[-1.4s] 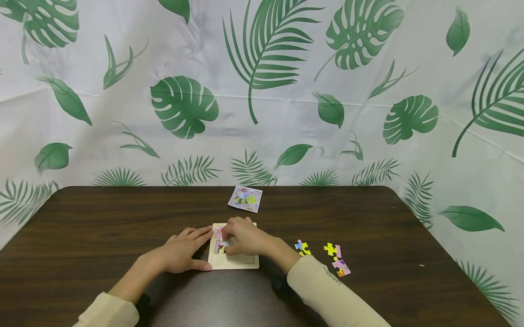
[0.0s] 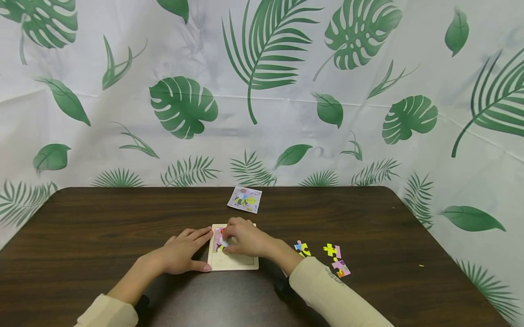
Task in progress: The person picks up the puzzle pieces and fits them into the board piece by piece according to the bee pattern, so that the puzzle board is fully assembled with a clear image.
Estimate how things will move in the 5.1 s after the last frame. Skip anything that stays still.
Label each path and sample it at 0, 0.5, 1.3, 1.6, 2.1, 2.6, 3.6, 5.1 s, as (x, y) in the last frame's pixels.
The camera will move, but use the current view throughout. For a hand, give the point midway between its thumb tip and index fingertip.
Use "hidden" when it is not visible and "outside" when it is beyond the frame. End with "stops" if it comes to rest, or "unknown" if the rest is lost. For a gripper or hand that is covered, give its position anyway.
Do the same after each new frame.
right hand: (226, 248) (226, 247) (223, 248) (225, 244) (239, 238) (274, 237) (308, 251) (308, 248)

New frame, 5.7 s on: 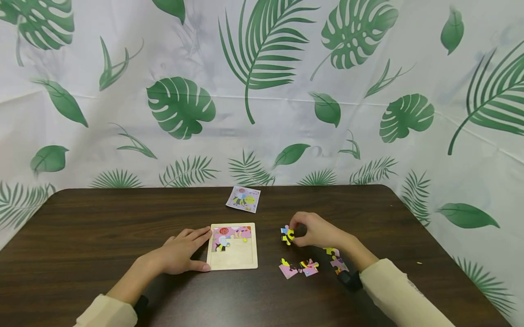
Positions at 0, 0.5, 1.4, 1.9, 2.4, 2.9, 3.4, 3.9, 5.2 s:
blue, yellow and black puzzle piece: (287, 234) (261, 236) (233, 244) stops
right hand: (294, 236) (267, 237) (241, 245) (240, 246) (238, 247) (236, 247) (236, 246) (237, 244) (301, 234)

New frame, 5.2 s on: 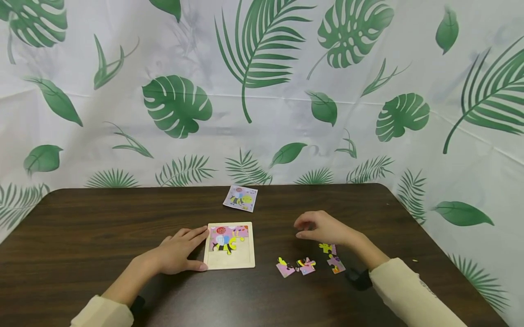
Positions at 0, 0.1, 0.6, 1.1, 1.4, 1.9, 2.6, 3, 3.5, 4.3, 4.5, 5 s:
yellow and pink bee face puzzle piece: (327, 248) (327, 248) (328, 247) (328, 248) (328, 246) (328, 246) (328, 245) (321, 238) (296, 236) (272, 251) stops
right hand: (298, 233) (307, 234) (333, 245) (334, 249) (334, 248) (334, 249) (334, 247) (328, 240) (302, 238) (274, 245) (276, 248) (279, 248)

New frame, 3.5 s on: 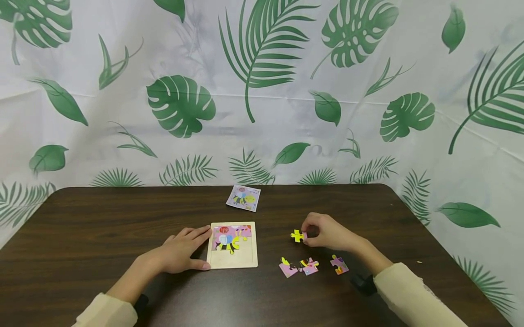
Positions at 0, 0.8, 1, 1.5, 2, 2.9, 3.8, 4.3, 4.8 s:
yellow and pink bee face puzzle piece: (299, 236) (275, 251) (276, 251) (278, 251) (282, 252) (280, 247) (252, 238) (242, 242) (242, 242)
right hand: (305, 238) (277, 245) (279, 248) (282, 248) (285, 249) (288, 249) (262, 241) (251, 246) (252, 246)

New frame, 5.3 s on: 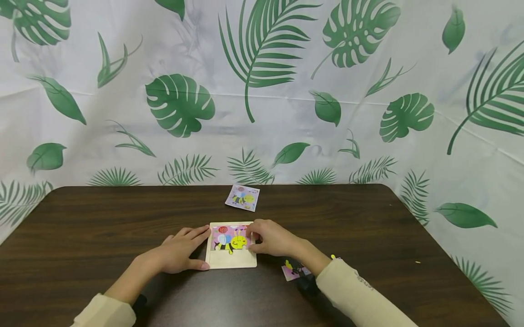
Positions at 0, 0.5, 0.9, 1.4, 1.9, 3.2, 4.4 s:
pink corner puzzle piece with yellow bee tail: (290, 272) (290, 272) (290, 272) (290, 272) (290, 272) (290, 270) (252, 250)
right hand: (250, 245) (247, 245) (247, 244) (248, 244) (270, 251) (297, 272) (259, 253)

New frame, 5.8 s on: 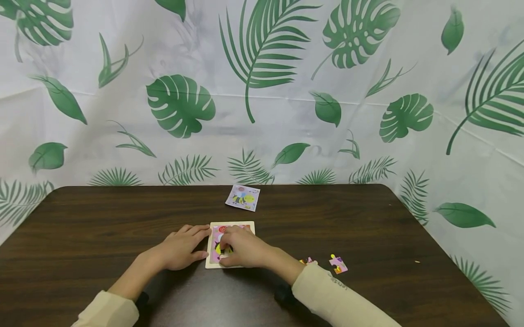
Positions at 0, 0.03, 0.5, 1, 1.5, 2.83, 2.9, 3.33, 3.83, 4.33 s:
pink edge puzzle piece with bee legs: (308, 262) (308, 262) (308, 262) (308, 262) (308, 262) (308, 264) (308, 264) (307, 270) (283, 260) (247, 258)
right hand: (224, 257) (224, 257) (223, 257) (231, 252) (286, 254) (313, 267) (313, 267) (311, 268) (289, 258) (254, 256)

